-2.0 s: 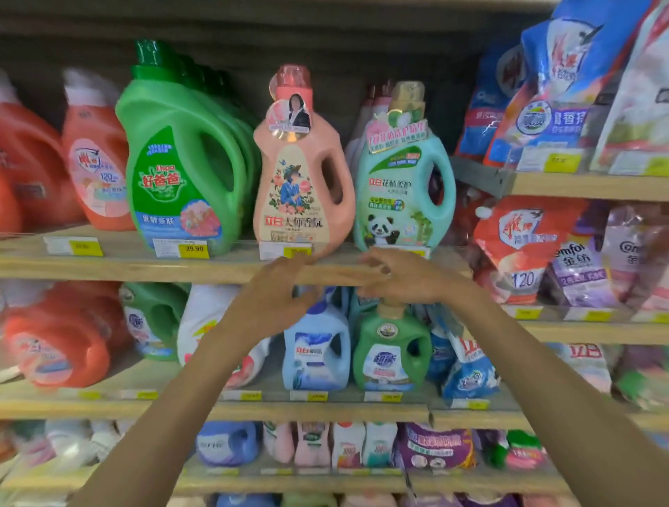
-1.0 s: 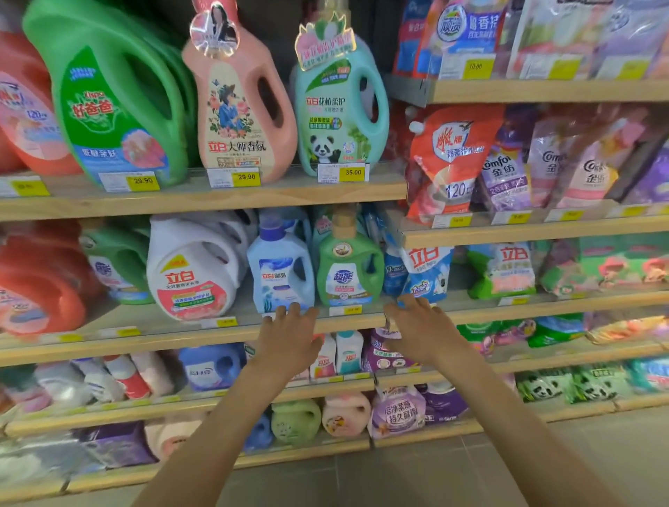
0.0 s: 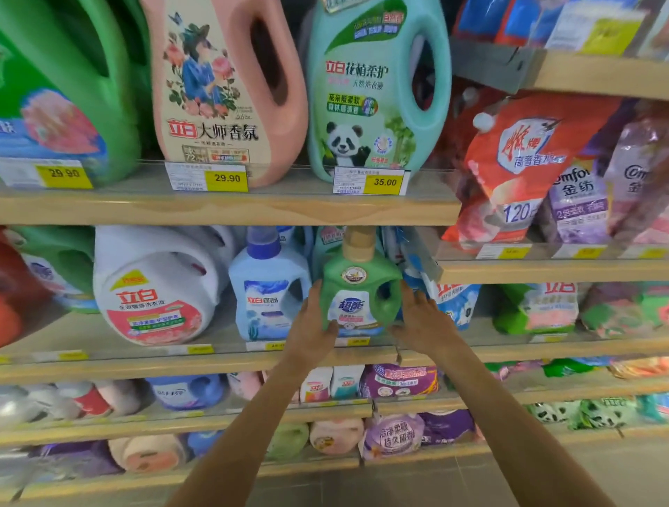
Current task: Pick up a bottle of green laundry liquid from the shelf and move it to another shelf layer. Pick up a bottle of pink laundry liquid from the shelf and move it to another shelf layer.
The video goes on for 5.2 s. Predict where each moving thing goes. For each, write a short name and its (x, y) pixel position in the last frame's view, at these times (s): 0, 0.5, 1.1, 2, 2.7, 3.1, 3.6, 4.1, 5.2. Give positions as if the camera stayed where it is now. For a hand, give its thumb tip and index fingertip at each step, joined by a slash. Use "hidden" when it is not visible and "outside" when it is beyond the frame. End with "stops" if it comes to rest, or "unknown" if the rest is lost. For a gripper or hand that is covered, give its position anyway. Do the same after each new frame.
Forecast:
green detergent bottle with gold cap: (359, 291) (357, 286) (361, 288) (354, 303) (260, 379) outside outside outside outside
left hand: (334, 323)/(319, 279) (351, 322)/(320, 274) (352, 320)/(325, 277) (333, 333)/(310, 297) (242, 429)/(201, 369) outside outside outside outside
right hand: (387, 326)/(401, 280) (376, 311)/(398, 264) (368, 313)/(400, 255) (358, 330)/(388, 280) (270, 417)/(308, 320) outside/(243, 447) outside outside outside

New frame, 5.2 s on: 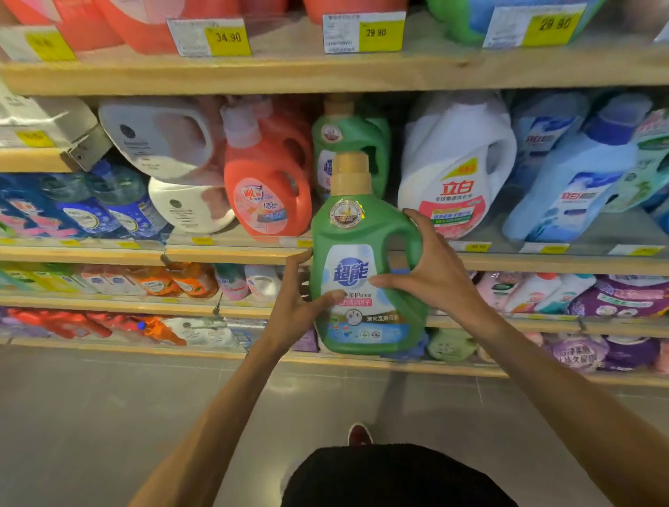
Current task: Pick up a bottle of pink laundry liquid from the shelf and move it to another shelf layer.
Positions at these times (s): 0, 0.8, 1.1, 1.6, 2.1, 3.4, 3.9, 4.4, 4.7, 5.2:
green detergent bottle with gold cap: (364, 267) (349, 181) (353, 172) (350, 182) (346, 185) stops
left hand: (342, 292)/(316, 256) (330, 204)/(308, 173) (335, 196)/(312, 170) (336, 203)/(313, 178) (335, 213)/(312, 186) (312, 230)/(309, 195) (312, 273)/(304, 243) (353, 295)/(341, 246) (456, 304)/(440, 245) outside
right hand: (370, 281)/(402, 210) (355, 194)/(388, 130) (358, 188)/(391, 125) (353, 205)/(389, 155) (351, 208)/(385, 156) (384, 223)/(390, 184) (424, 285)/(422, 237) (510, 345)/(508, 271) (612, 366)/(608, 279) outside

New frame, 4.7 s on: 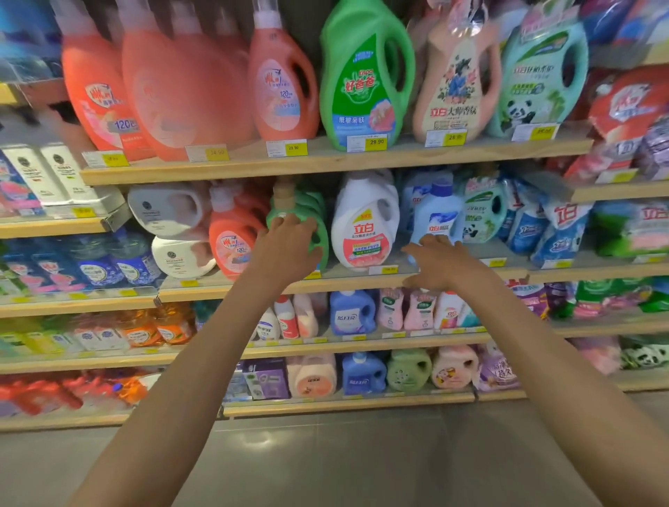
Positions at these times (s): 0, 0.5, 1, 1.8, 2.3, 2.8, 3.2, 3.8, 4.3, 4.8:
mint green detergent bottle with panda label: (538, 78) (538, 78) (538, 78) (538, 78) (538, 78) (544, 76) (537, 77) (553, 78) stops
left hand: (318, 250)/(313, 229) (464, 252)/(450, 226) (577, 272)/(552, 246) (539, 177)/(524, 163) (525, 128)/(519, 116) (531, 99)/(520, 71) (531, 102)/(514, 75) (559, 101)/(516, 59) (554, 104)/(521, 53) (549, 107)/(533, 48)
right hand: (405, 283)/(404, 247) (547, 279)/(539, 236) (668, 303)/(654, 252) (606, 184)/(605, 150) (589, 111)/(596, 76) (559, 64)/(582, 9) (536, 83)/(566, 12) (555, 81)/(587, 17) (557, 81)/(584, 17) (556, 90)/(580, 15)

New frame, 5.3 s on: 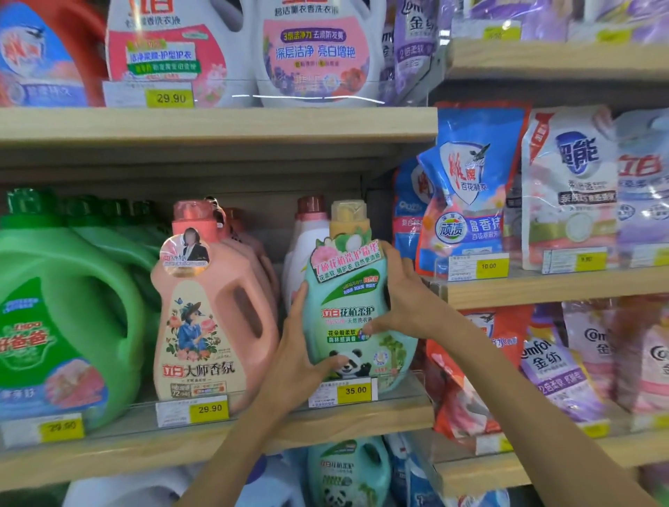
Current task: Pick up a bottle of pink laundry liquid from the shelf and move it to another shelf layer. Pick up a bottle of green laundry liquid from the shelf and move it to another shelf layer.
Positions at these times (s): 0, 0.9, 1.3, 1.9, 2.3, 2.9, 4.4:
mint green detergent bottle with panda label: (359, 312) (350, 304) (325, 456) outside outside outside outside
left hand: (354, 357)/(307, 281) (333, 363)/(276, 272) outside/(234, 422) outside outside outside outside/(309, 486)
right hand: (359, 334)/(374, 240) (356, 327)/(378, 213) (328, 477)/(340, 331) outside outside outside/(372, 491) outside/(373, 462)

